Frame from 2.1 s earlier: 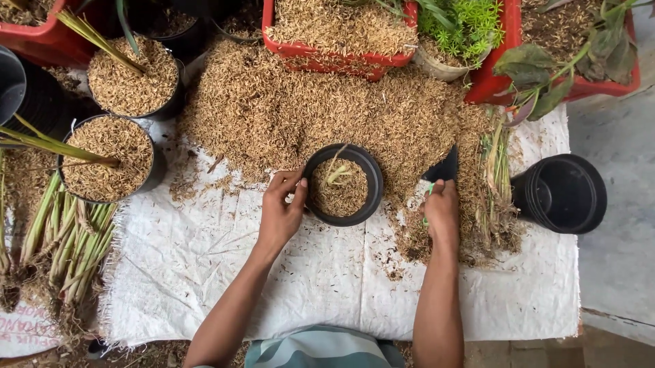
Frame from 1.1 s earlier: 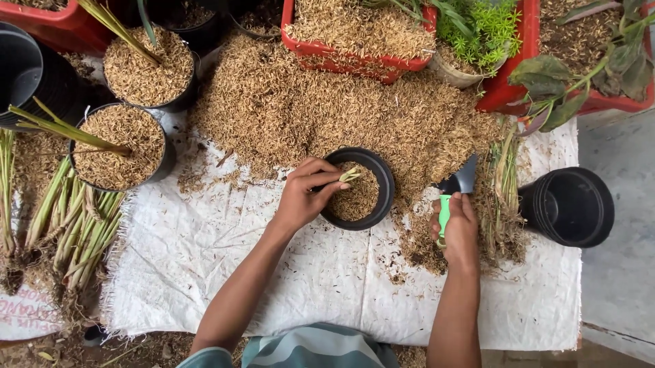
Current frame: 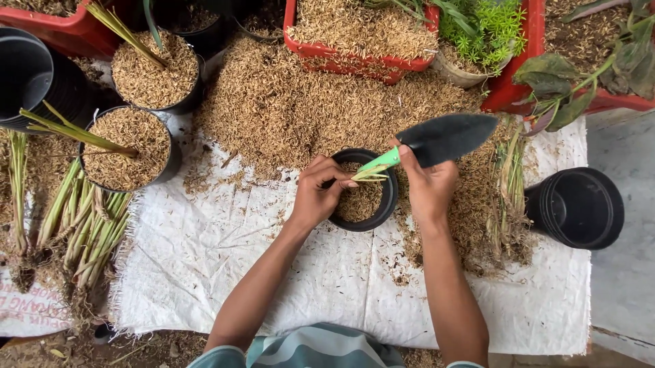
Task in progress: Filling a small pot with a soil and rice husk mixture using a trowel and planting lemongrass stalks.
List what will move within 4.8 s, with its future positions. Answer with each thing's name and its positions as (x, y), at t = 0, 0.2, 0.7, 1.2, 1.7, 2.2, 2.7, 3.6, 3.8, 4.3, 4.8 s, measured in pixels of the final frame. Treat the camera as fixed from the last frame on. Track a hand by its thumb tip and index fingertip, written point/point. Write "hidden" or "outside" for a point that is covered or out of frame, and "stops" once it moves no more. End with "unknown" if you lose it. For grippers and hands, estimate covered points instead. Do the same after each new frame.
trowel with green handle: (430, 145) (387, 141) (367, 140) (414, 164) (407, 208) (367, 207) (370, 224) (376, 169) (384, 166) (381, 181) (466, 192)
right hand: (401, 145)/(400, 141) (365, 157)/(365, 150) (360, 158)/(361, 165) (394, 158)/(392, 164) (393, 206)/(389, 207) (360, 204)/(352, 195) (360, 220)/(352, 211) (374, 166)/(363, 162) (381, 166)/(369, 158) (377, 181)/(372, 170) (462, 210)/(477, 205)

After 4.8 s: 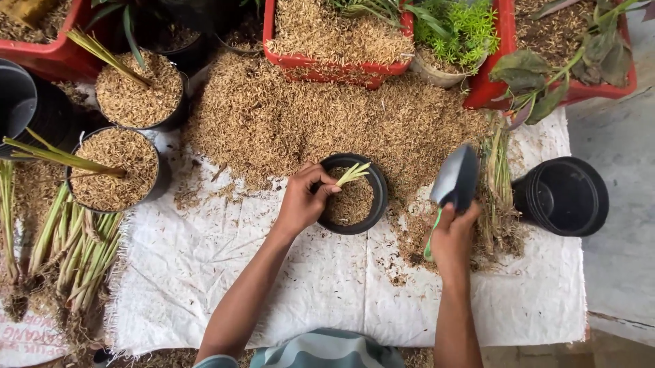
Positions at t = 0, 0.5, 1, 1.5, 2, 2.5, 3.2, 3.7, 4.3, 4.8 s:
trowel with green handle: (452, 189) (440, 182) (451, 177) (392, 195) (428, 163) (380, 167) (393, 178) (393, 215) (387, 226) (476, 214)
right hand: (450, 207)/(463, 201) (435, 192)/(441, 190) (450, 185)/(451, 178) (394, 203)/(391, 194) (392, 164)/(391, 154) (360, 165)/(352, 163) (372, 169)/(367, 168) (367, 208)/(363, 206) (363, 216)/(357, 203) (430, 212)/(441, 198)

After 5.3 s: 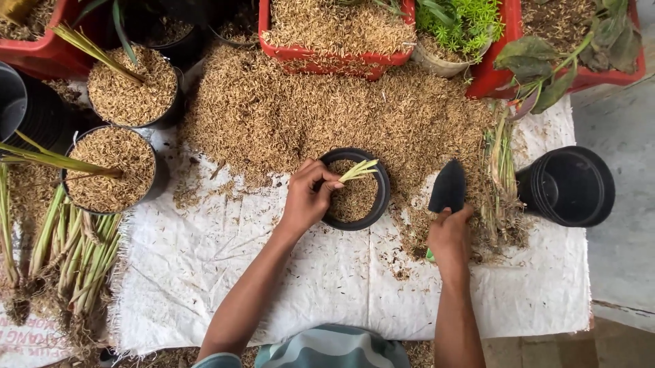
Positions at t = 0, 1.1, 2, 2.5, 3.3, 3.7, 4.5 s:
trowel with green handle: (445, 197) (440, 180) (442, 165) (401, 172) (398, 157) (407, 183) (376, 205)
short trimmed lemongrass stalk: (355, 172) (353, 174) (330, 174) stops
left hand: (342, 181)/(340, 182) (343, 183)/(339, 183) (322, 196)/(306, 169) (314, 188)/(310, 163) (323, 180)/(320, 159) (315, 182)/(320, 167) (315, 184)/(321, 167)
right hand: (451, 212)/(456, 209) (444, 184)/(432, 175) (403, 166)/(399, 155) (375, 169)/(369, 167) (374, 150)/(369, 148) (383, 178)/(378, 179) (349, 207)/(349, 192)

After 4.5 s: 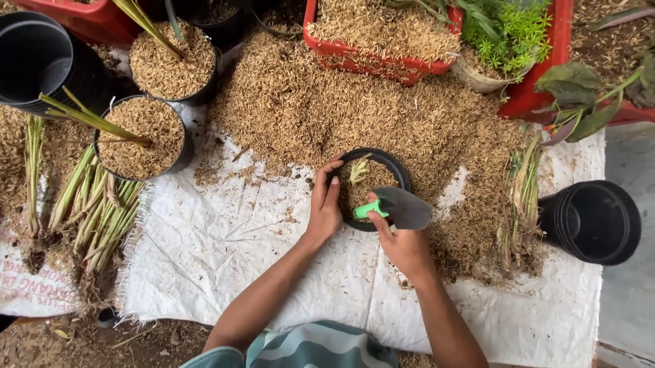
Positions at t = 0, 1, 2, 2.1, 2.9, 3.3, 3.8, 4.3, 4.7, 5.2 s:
trowel with green handle: (397, 209) (434, 193) (465, 188) (457, 181) (459, 186) (399, 179) (445, 145) (429, 155) (385, 158) (418, 160)
short trimmed lemongrass stalk: (358, 172) (358, 172) (373, 189) (375, 192) (369, 195) (368, 197) (363, 201) (364, 202) stops
left hand: (336, 179)/(345, 163) (335, 160)/(340, 137) (365, 189)/(365, 183) (364, 189)/(365, 184) (361, 190)/(363, 187) (361, 189)/(362, 187) (358, 192)/(361, 189) stops
right hand: (370, 206)/(372, 192) (458, 210)/(451, 198) (456, 203)/(447, 213) (446, 192)/(430, 208) (460, 198)/(443, 201) (413, 209)/(409, 212) (406, 157)/(404, 151) (394, 155)/(390, 151) (360, 162)/(360, 155) (391, 156)/(387, 150)

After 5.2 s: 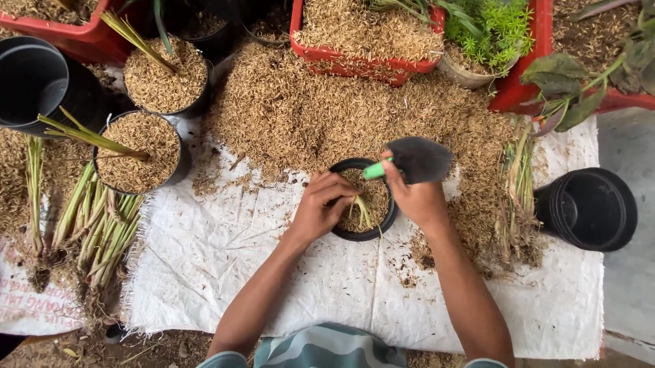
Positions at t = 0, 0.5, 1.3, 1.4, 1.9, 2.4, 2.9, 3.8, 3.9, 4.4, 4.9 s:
trowel with green handle: (411, 162) (436, 192) (397, 150) (395, 148) (394, 151) (409, 167) (443, 185) (456, 213) (455, 214) (439, 184) (449, 207)
short trimmed lemongrass stalk: (362, 209) (363, 208) (364, 209) (363, 210) (359, 208) (361, 208) (359, 198) (385, 183) stops
left hand: (356, 197)/(360, 197) (357, 198)/(359, 197) (356, 198)/(359, 197) (356, 198)/(358, 198) (354, 197)/(357, 195) (354, 197)/(358, 196) (355, 202)/(357, 184) (352, 174)/(359, 154) (352, 172)/(355, 147) (332, 209)/(329, 182) (371, 204)/(359, 167)
right hand: (384, 159)/(380, 154) (406, 181)/(403, 176) (370, 160)/(372, 155) (369, 149)/(367, 147) (363, 151)/(360, 151) (385, 166)/(383, 160) (419, 195)/(419, 182) (446, 241)/(453, 238) (445, 237)/(448, 241) (426, 195)/(430, 191) (443, 222)/(428, 218)

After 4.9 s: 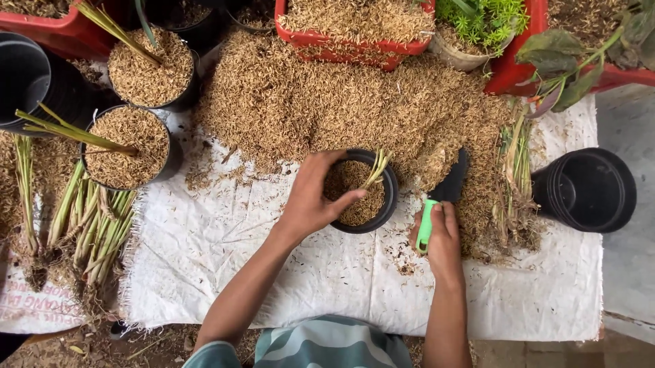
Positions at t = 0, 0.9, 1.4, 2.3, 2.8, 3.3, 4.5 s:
trowel with green handle: (443, 191) (449, 152) (399, 134) (395, 235) (396, 238) (427, 221) (422, 176)
short trimmed lemongrass stalk: (376, 171) (352, 169) stops
left hand: (362, 191)/(348, 153) (358, 182)/(356, 182) (358, 182)/(356, 179) (358, 184)/(358, 179) (359, 186)/(358, 182) (359, 185)/(358, 182) (360, 191)/(356, 189)
right hand: (437, 207)/(423, 203) (406, 182)/(405, 170) (366, 140)/(372, 155) (372, 212)/(368, 203) (362, 222)/(361, 217) (389, 201)/(387, 192) (388, 174)/(392, 165)

